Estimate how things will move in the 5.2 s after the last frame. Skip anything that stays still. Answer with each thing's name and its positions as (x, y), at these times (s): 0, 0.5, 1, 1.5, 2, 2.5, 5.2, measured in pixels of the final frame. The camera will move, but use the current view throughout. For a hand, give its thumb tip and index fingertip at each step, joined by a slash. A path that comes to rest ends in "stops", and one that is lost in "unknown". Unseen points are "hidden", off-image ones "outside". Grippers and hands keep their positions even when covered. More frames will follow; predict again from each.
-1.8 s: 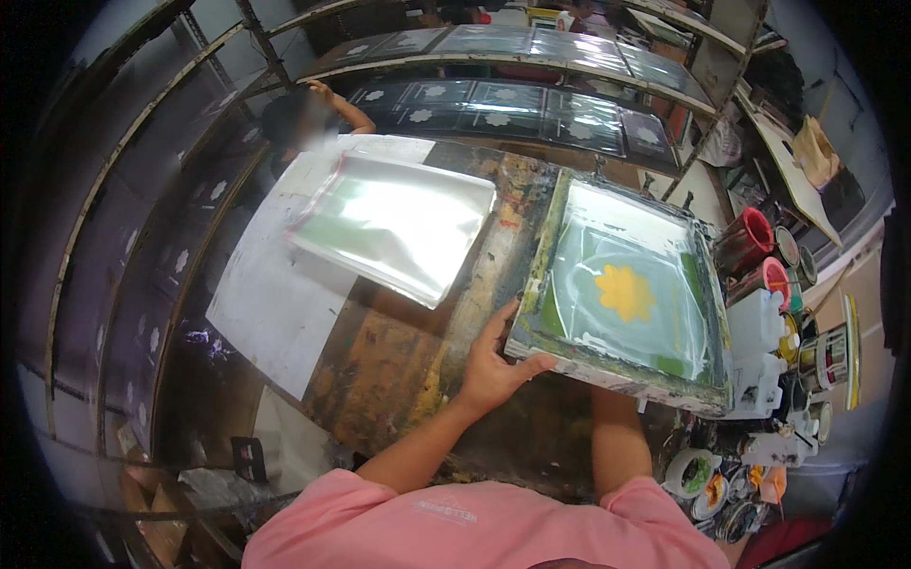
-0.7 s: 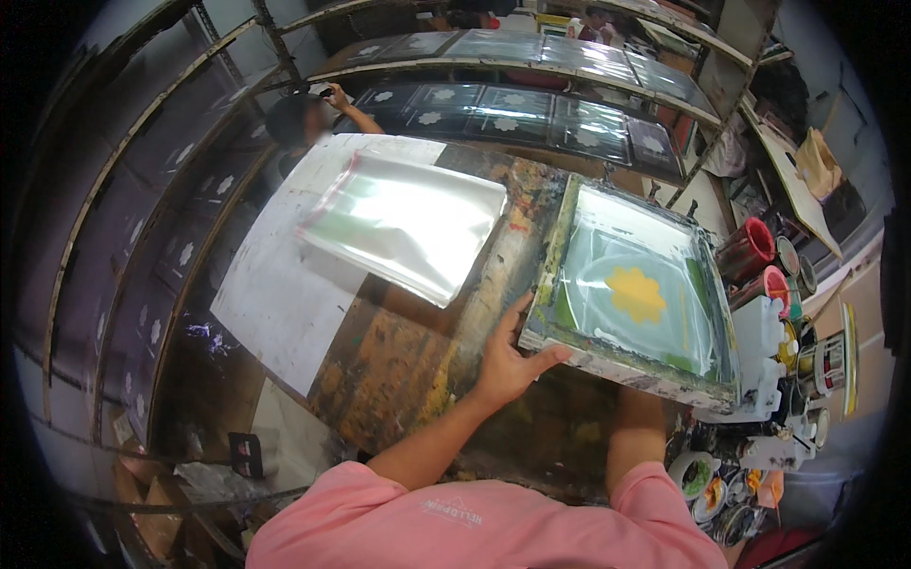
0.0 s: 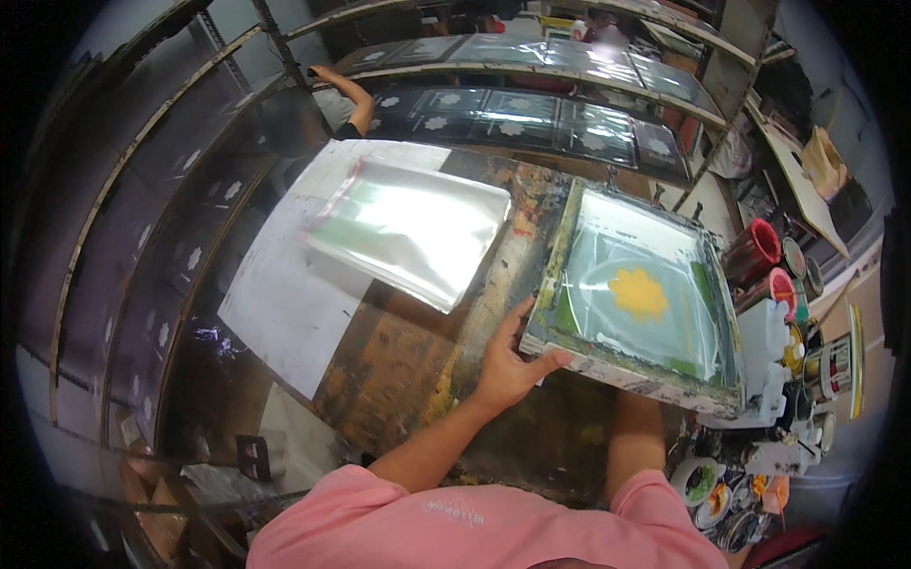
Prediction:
yellow cloth: hidden hidden (626, 401) (665, 444) (699, 485) (715, 479) hidden
left hand: (565, 354)/(535, 299) (567, 353)/(538, 300) (560, 356)/(526, 299) (557, 353)/(521, 296) (534, 321)/(516, 303) (541, 285)/(529, 282) outside/(185, 563)

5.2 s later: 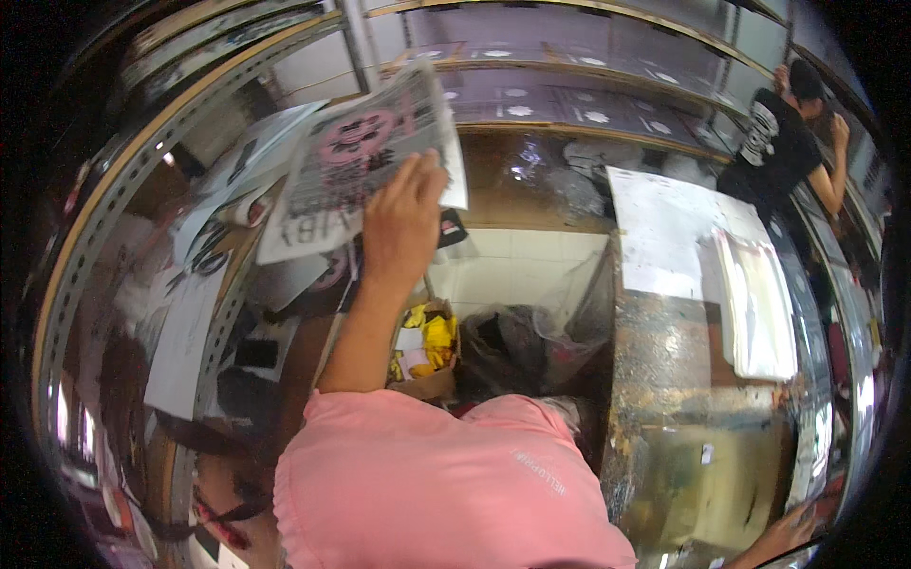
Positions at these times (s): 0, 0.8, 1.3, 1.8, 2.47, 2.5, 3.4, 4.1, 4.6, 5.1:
wooden screen-printing frame with flower stencil: hidden (825, 465) (832, 471) (823, 468) (784, 486) (782, 487) (743, 493) stops
test print sheet with pink logo and black lettering: (359, 159) (756, 457) (757, 474) (748, 492) (737, 488) (737, 488) hidden hidden hidden hidden
left hand: (427, 199)/(436, 177) (702, 511)/(725, 518) (694, 532)/(712, 540) (678, 559)/(698, 564) (750, 452)/(770, 422) (744, 457)/(767, 429) (691, 458)/(721, 422) (690, 462)/(723, 421) (687, 469)/(724, 426) (684, 470)/(724, 424)

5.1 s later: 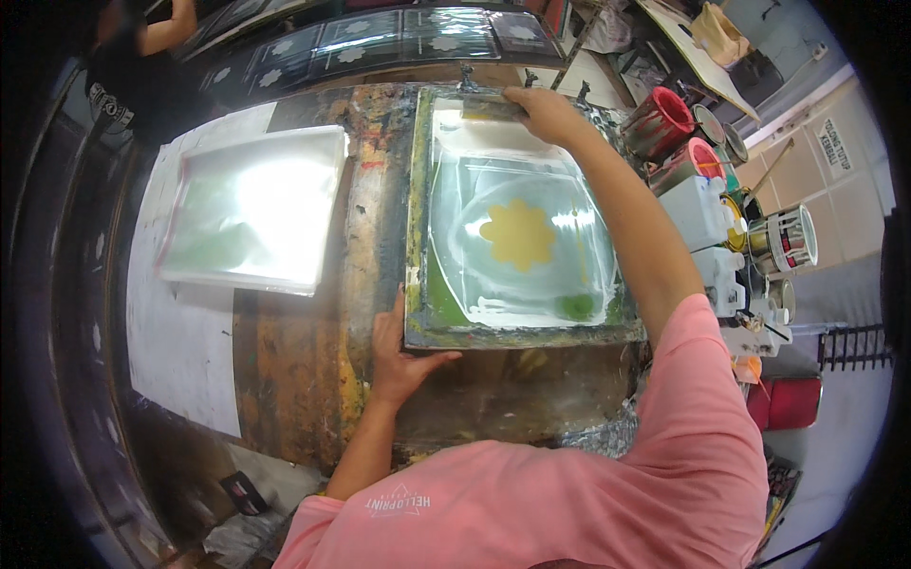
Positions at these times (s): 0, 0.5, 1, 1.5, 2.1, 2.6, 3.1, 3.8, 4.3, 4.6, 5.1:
wooden screen-printing frame with flower stencil: (518, 225) (518, 226) (518, 225) (519, 225) (519, 223) (519, 224) (519, 225) (515, 230) (517, 237) (512, 244) (504, 245)
wooden squeegee with yellow blade: (500, 111) (518, 112) (492, 107) (519, 115) (506, 155) (504, 147) (514, 148) (503, 166) (515, 304) (511, 323) (498, 248)
left hand: (460, 356)/(399, 285) (456, 355)/(396, 286) (457, 355)/(396, 284) (457, 357)/(398, 287) (457, 351)/(399, 285) (457, 351)/(399, 285) (459, 353)/(400, 282) (456, 353)/(395, 285) (451, 351)/(394, 285) (446, 355)/(396, 291) (442, 372)/(394, 305)
right hand: (521, 109)/(503, 94) (536, 118)/(524, 102) (511, 115)/(496, 96) (535, 121)/(521, 104) (530, 159)/(515, 144) (531, 168)/(519, 154) (541, 158)/(524, 138) (505, 180)/(513, 161) (522, 323)/(530, 296) (519, 341)/(527, 313) (500, 268)/(505, 246)

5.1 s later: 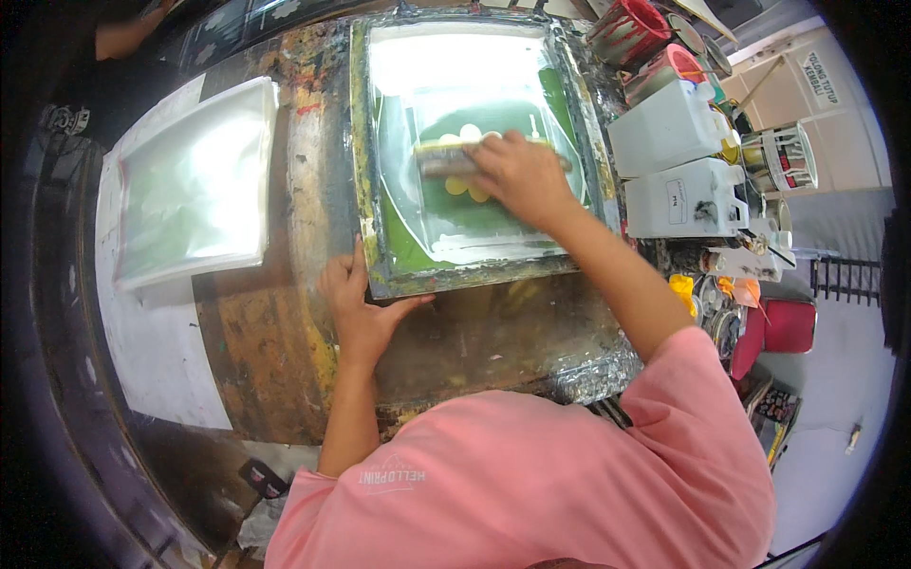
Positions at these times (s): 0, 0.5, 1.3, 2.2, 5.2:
wooden screen-printing frame with flower stencil: (473, 154) (476, 151) (536, 128) (458, 76) outside
test print sheet with pink logo and black lettering: hidden hidden hidden (431, 114) outside
wooden squeegee with yellow blade: (467, 158) (481, 182) (530, 59) (494, 5) hidden
left hand: (426, 299)/(363, 235) (424, 296)/(354, 234) (302, 184)/(296, 137) (354, 156)/(303, 123) outside
right hand: (472, 179)/(474, 156) (491, 202)/(498, 175) (528, 53)/(563, 49) (525, 10)/(569, 10) outside

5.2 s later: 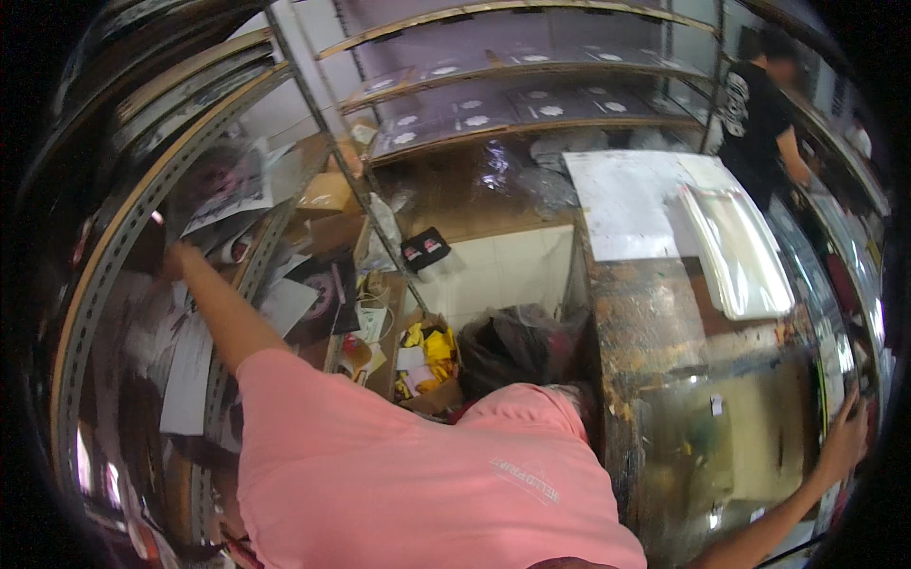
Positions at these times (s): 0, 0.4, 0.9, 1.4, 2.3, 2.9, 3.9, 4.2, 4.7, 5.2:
wooden screen-printing frame with flower stencil: (843, 420) (838, 393) (835, 383) (829, 373) (834, 350) (847, 343) (846, 349) (842, 352) (832, 356) (832, 345)
clear plastic sheet: hidden hidden hidden hidden (716, 224) (717, 225) (747, 406) (739, 409) (735, 422) (745, 406)
left hand: (188, 242)/(175, 253) (244, 182)/(228, 173) (640, 372)/(679, 340) (735, 465)/(764, 437) (701, 274)/(709, 248) (710, 237)/(712, 237) (665, 496)/(726, 464) (650, 509)/(713, 479) (648, 513)/(714, 484) (724, 421)/(747, 385)
right hand: (853, 404)/(867, 391) (848, 363)/(863, 378) (849, 350)/(852, 383) (849, 346)/(848, 387) (851, 344)/(862, 367) (866, 321)/(865, 370) (875, 297)/(876, 352) (875, 299)/(874, 352) (871, 304)/(869, 364) (863, 318)/(866, 366)

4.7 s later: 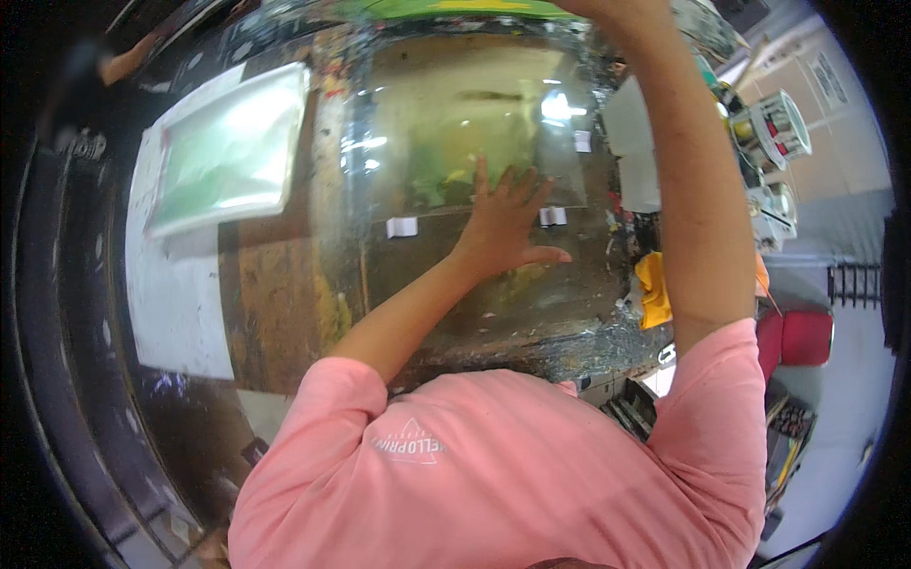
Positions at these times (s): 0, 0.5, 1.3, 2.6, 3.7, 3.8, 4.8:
wooden screen-printing frame with flower stencil: (477, 7) (464, 3) (476, 118) (477, 128) (480, 127) (481, 126) (482, 22)
wooden squeegee with yellow blade: hidden hidden (478, 119) (483, 206) (486, 209) (486, 207) hidden
left hand: (566, 263)/(547, 176) (483, 181)/(442, 136) (433, 252)/(371, 194) (432, 249)/(376, 193) (427, 245)/(366, 195) (426, 237)/(366, 189) (442, 221)/(386, 188)
right hand: outside outside (515, 134)/(489, 111) (494, 223)/(498, 196) (490, 223)/(508, 199) (490, 218)/(508, 192) outside

